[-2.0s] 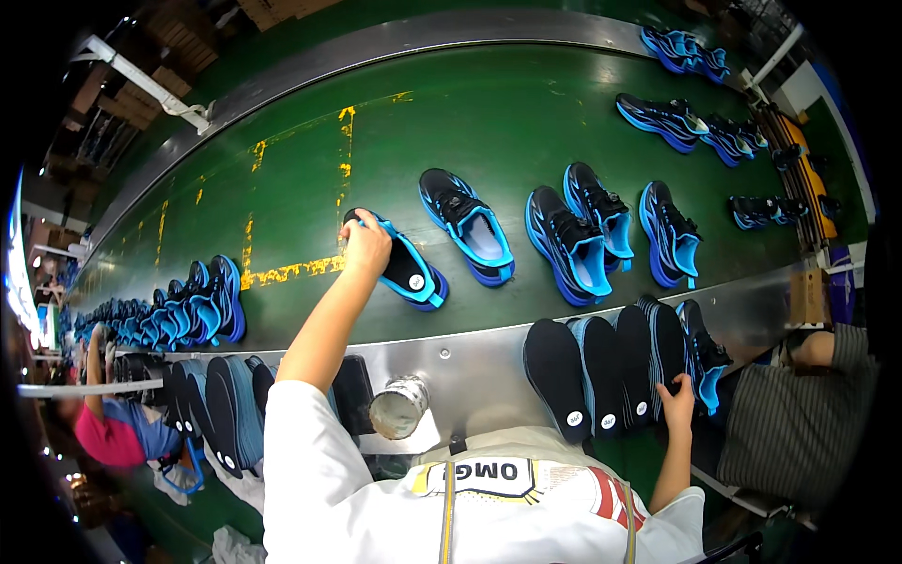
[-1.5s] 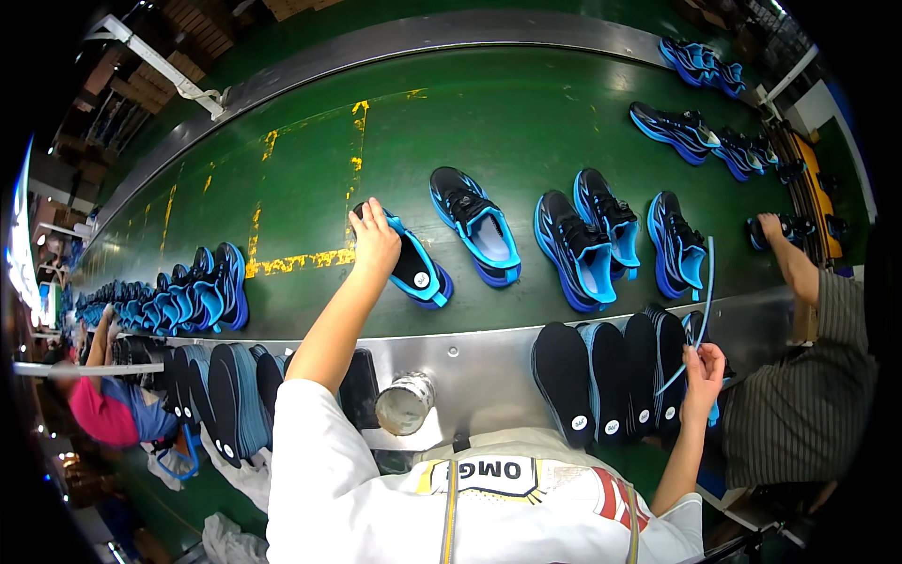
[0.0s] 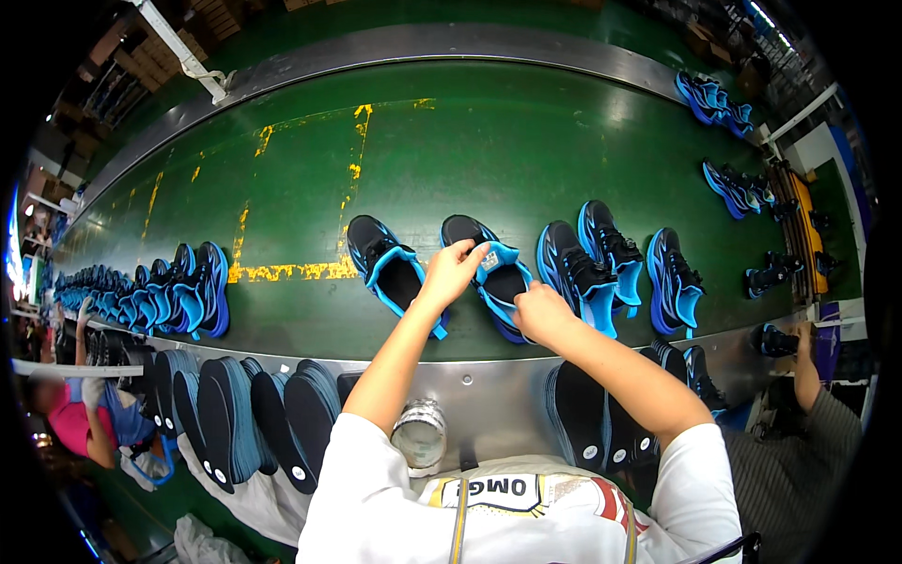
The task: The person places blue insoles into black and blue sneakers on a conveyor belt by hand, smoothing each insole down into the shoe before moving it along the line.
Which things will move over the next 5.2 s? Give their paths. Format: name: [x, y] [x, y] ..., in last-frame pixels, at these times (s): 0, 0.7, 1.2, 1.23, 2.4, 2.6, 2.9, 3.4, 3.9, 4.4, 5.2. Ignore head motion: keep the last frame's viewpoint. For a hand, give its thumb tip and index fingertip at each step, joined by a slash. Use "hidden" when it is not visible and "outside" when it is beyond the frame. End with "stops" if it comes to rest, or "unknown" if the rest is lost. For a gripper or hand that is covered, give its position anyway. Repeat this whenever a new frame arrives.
black and blue sneaker: [489, 274] [484, 276] [487, 275] [486, 275] [428, 249] stops
black and blue sneaker: [674, 282] [674, 282] [674, 282] [674, 282] [669, 286] [670, 268] [675, 245] [660, 270] stops
clear bottle: [420, 431] [420, 431] [420, 431] [420, 431] [420, 431] [420, 431] [443, 425] [462, 436] [490, 433] stops
stack of black insoles: [584, 412] [584, 412] [584, 412] [584, 412] [584, 412] [584, 412] [584, 412] [584, 412] [632, 405] [647, 395] [661, 383]
left hand: [485, 248]/[471, 265] [477, 252]/[464, 268] [484, 264]/[477, 250] [484, 267]/[475, 250] [360, 256]/[362, 264] [398, 384]/[391, 392] [439, 438]/[431, 426] [511, 434]/[491, 411] [621, 391]/[578, 394] [640, 414]/[590, 396] [406, 530]/[427, 501]
right hand: [518, 321]/[524, 311] [512, 311]/[512, 304] [511, 335]/[526, 329] [511, 335]/[524, 329] [673, 339]/[688, 319] [682, 289]/[686, 284] [688, 249]/[689, 245] [701, 368]/[717, 346] [645, 437]/[665, 408] [665, 414]/[653, 413] [711, 395]/[715, 384]

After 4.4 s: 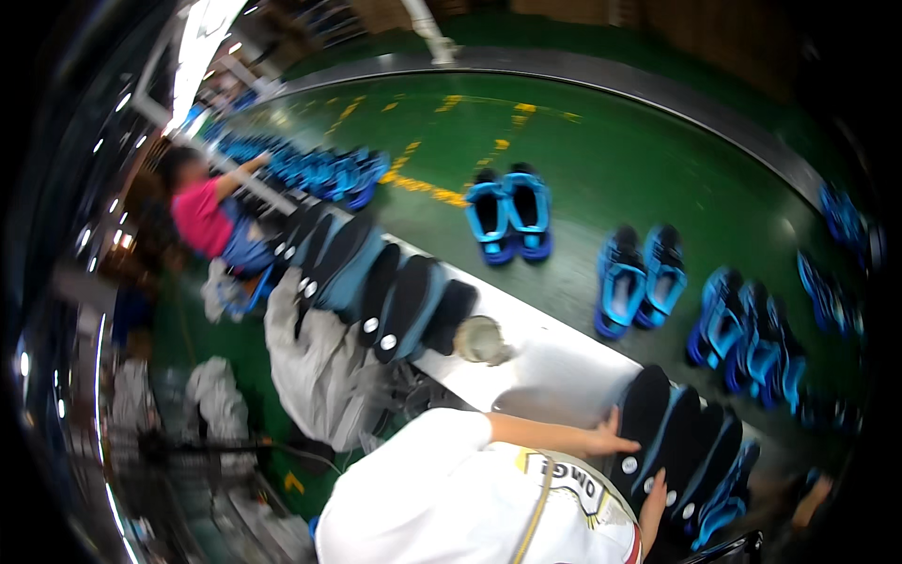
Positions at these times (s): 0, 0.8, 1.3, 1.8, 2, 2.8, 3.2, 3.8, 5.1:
stack of black insoles: [654, 434] [681, 439] stops
stack of black insoles: [338, 264] [338, 264] [338, 264] [369, 272] [377, 271] [447, 277] [612, 404] [600, 404] [618, 431]
left hand: [636, 446]/[608, 411] [385, 335]/[414, 327] [322, 267]/[350, 280] [359, 267]/[383, 269] [355, 269]/[379, 273] [389, 243]/[449, 257] [563, 375]/[598, 382] [554, 385]/[573, 395] [580, 366]/[599, 355]
right hand: [662, 473]/[654, 471] [709, 461]/[719, 458] [387, 273]/[393, 300] [396, 280]/[383, 286] [409, 281]/[394, 292] [521, 292]/[487, 283] [647, 421]/[626, 410] [640, 431]/[625, 417] [693, 389]/[675, 371]

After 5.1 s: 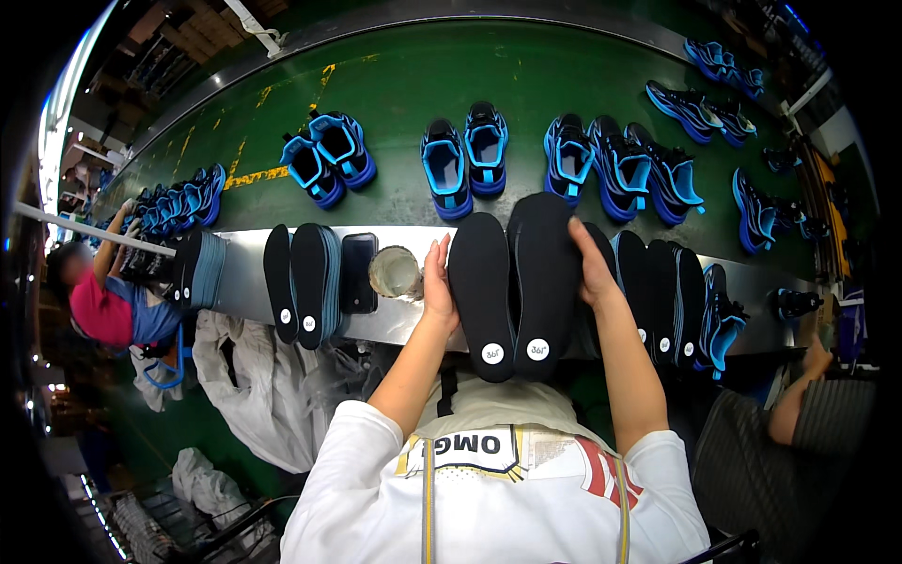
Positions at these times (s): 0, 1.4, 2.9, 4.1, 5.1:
stack of black insoles: [620, 289] [620, 289] [436, 36] [266, 265] [260, 269]
stack of black insoles: [513, 289] [538, 300] [538, 300] hidden [589, 306]
left hand: [443, 245]/[463, 231] [620, 433]/[613, 444] [320, 232]/[294, 139] [226, 294]/[237, 292] [508, 286]/[520, 300]
right hand: [570, 215]/[549, 214] [676, 327]/[676, 324] [495, 196]/[501, 180] [255, 257]/[275, 264] [636, 318]/[646, 291]

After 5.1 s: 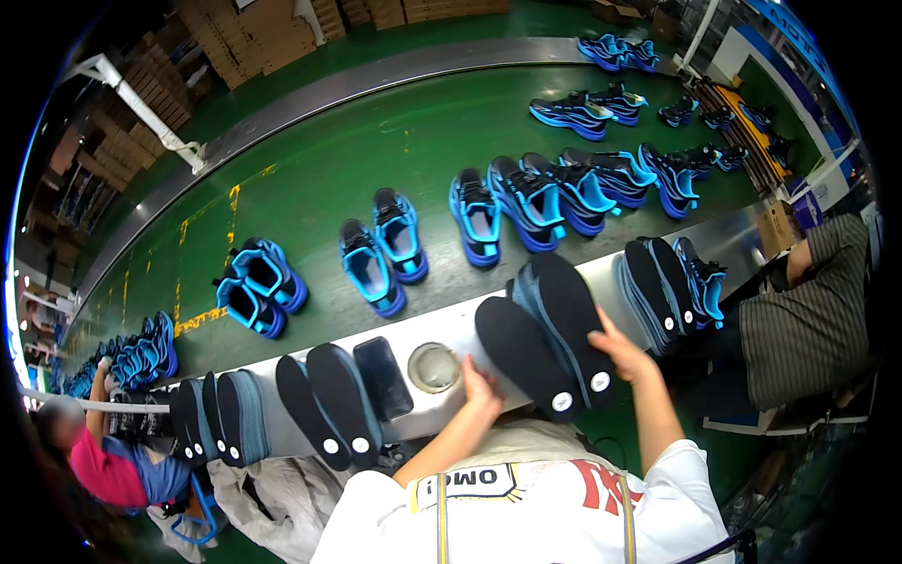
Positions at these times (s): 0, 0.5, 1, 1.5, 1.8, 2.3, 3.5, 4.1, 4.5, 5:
black and blue sneaker: [371, 268] [371, 268] [371, 268] [370, 249] [428, 231] [428, 240] [434, 248] [438, 248] stops
black and blue sneaker: [400, 235] [400, 235] [400, 235] [407, 234] [460, 208] stops
black and blue insole: hidden hidden hidden [644, 326] [646, 283] [471, 243] [452, 256] hidden hidden hidden
stack of black insoles: [547, 338] [620, 317] [643, 313] [674, 281] stops
left hand: [468, 352]/[484, 357] [563, 305]/[578, 306] [472, 260]/[456, 252] [417, 276]/[413, 266] [491, 239]/[485, 225] [433, 236]/[415, 215] [426, 223]/[423, 232] [438, 222]/[422, 219] [447, 233]/[433, 227] [445, 227]/[431, 220]
right hand: [591, 335]/[592, 305] [661, 319]/[654, 294] [704, 303]/[710, 284] [650, 372]/[669, 357] [660, 303]/[669, 279] [500, 255]/[504, 253] [458, 264]/[459, 264] [447, 270]/[436, 256] [435, 271]/[428, 259] [443, 269]/[440, 264]

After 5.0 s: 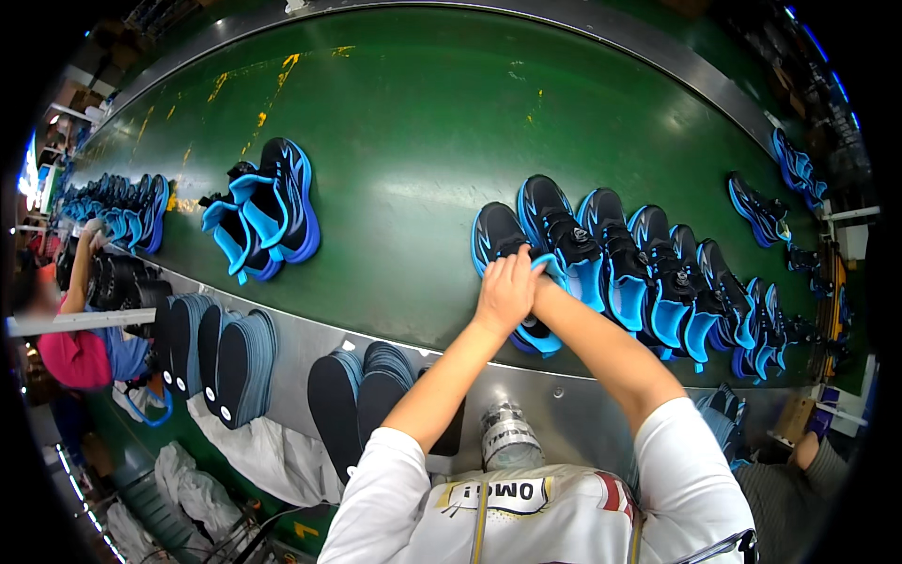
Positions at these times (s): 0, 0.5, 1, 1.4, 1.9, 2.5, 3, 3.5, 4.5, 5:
black and blue sneaker: [514, 275] [512, 280] [505, 279] [469, 249] [493, 256] [475, 251] stops
black and blue sneaker: [561, 243] [561, 243] [561, 243] [561, 243] [561, 243] [557, 255] [549, 269] [544, 270] [534, 272] [519, 261]
black and blue insole: hidden [527, 302] [508, 297] [460, 258] [478, 258] stops
black and blue insole: hidden hidden hidden hidden [726, 473] [629, 327] [555, 279] [543, 282] [534, 285] [656, 392]
left hand: [537, 267]/[525, 247] [526, 266]/[523, 244] [487, 267]/[483, 258] [442, 220]/[433, 203] [458, 216]/[454, 216] [567, 239]/[553, 211] [559, 243]/[531, 244] [557, 244]/[533, 253] [534, 266]/[530, 248] [509, 259]/[502, 242]
right hand: [503, 293]/[502, 279] [531, 351]/[539, 339] [529, 373]/[533, 354] [724, 446]/[739, 431] [714, 499]/[736, 485] [624, 324]/[621, 325] [555, 309]/[564, 297] [548, 296]/[548, 292] [534, 290]/[533, 287] [673, 405]/[670, 386]

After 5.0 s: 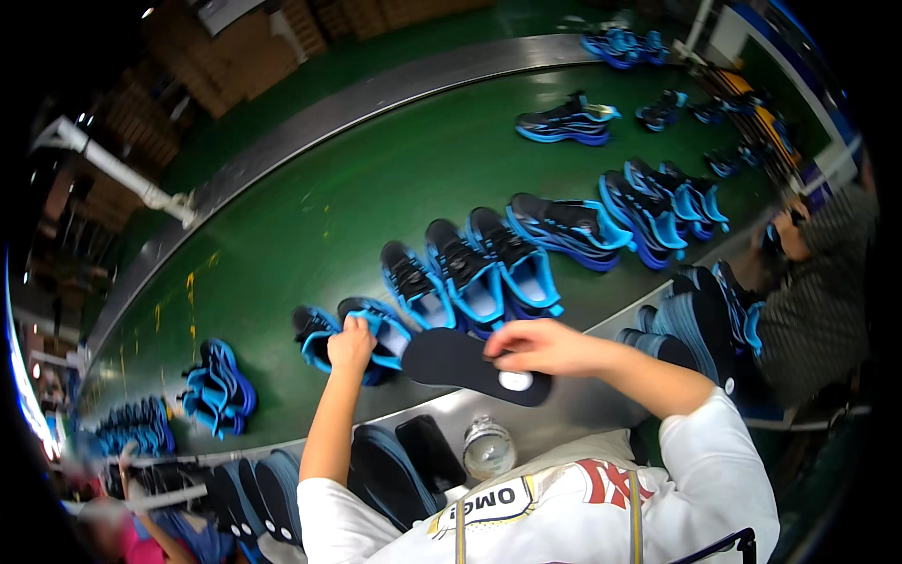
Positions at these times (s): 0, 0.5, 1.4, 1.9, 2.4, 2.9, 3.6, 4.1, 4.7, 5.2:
black and blue sneaker: [324, 343] [324, 343] [324, 343] [324, 343] [324, 343] [324, 343] [324, 343] [437, 325] [605, 381] [620, 386]
black and blue sneaker: [379, 331] [397, 339] [394, 350] [384, 326] [496, 325] [498, 284] [512, 296] stops
black and blue sneaker: [419, 288] [419, 288] [419, 288] [421, 293] [538, 291] [545, 256] [553, 244] [548, 245] [552, 258] [553, 251]
black and blue sneaker: [467, 276] [467, 276] [538, 238] [601, 218] stops
black and blue sneaker: [514, 264] [514, 264] [579, 225] [644, 217] [644, 217] [644, 217] [644, 217] [644, 217] hidden hidden
black and blue insole: [475, 365] [715, 337] hidden hidden hidden hidden hidden hidden hidden hidden
clear bottle: [488, 448] [488, 448] [510, 447] [535, 447] stops
stack of black insoles: [271, 493] [271, 493] [271, 493] [271, 493] [271, 493] [271, 493] [271, 493] [271, 493] [271, 493] [302, 481]
left hand: [371, 335]/[358, 327] [356, 332]/[362, 337] [516, 430]/[508, 425] [457, 325]/[435, 316] [553, 311]/[532, 310] [550, 338]/[541, 291] [501, 281]/[477, 262] [462, 314]/[432, 285] [672, 403]/[667, 387] [326, 507]/[300, 511]
right hand: [506, 364]/[494, 351] [740, 365]/[741, 357] [568, 278]/[570, 251] [619, 251]/[604, 217] [566, 321]/[533, 270] [576, 305]/[574, 283] [584, 283]/[591, 268] [579, 284]/[580, 266] [609, 290]/[581, 261] [660, 368]/[640, 344]

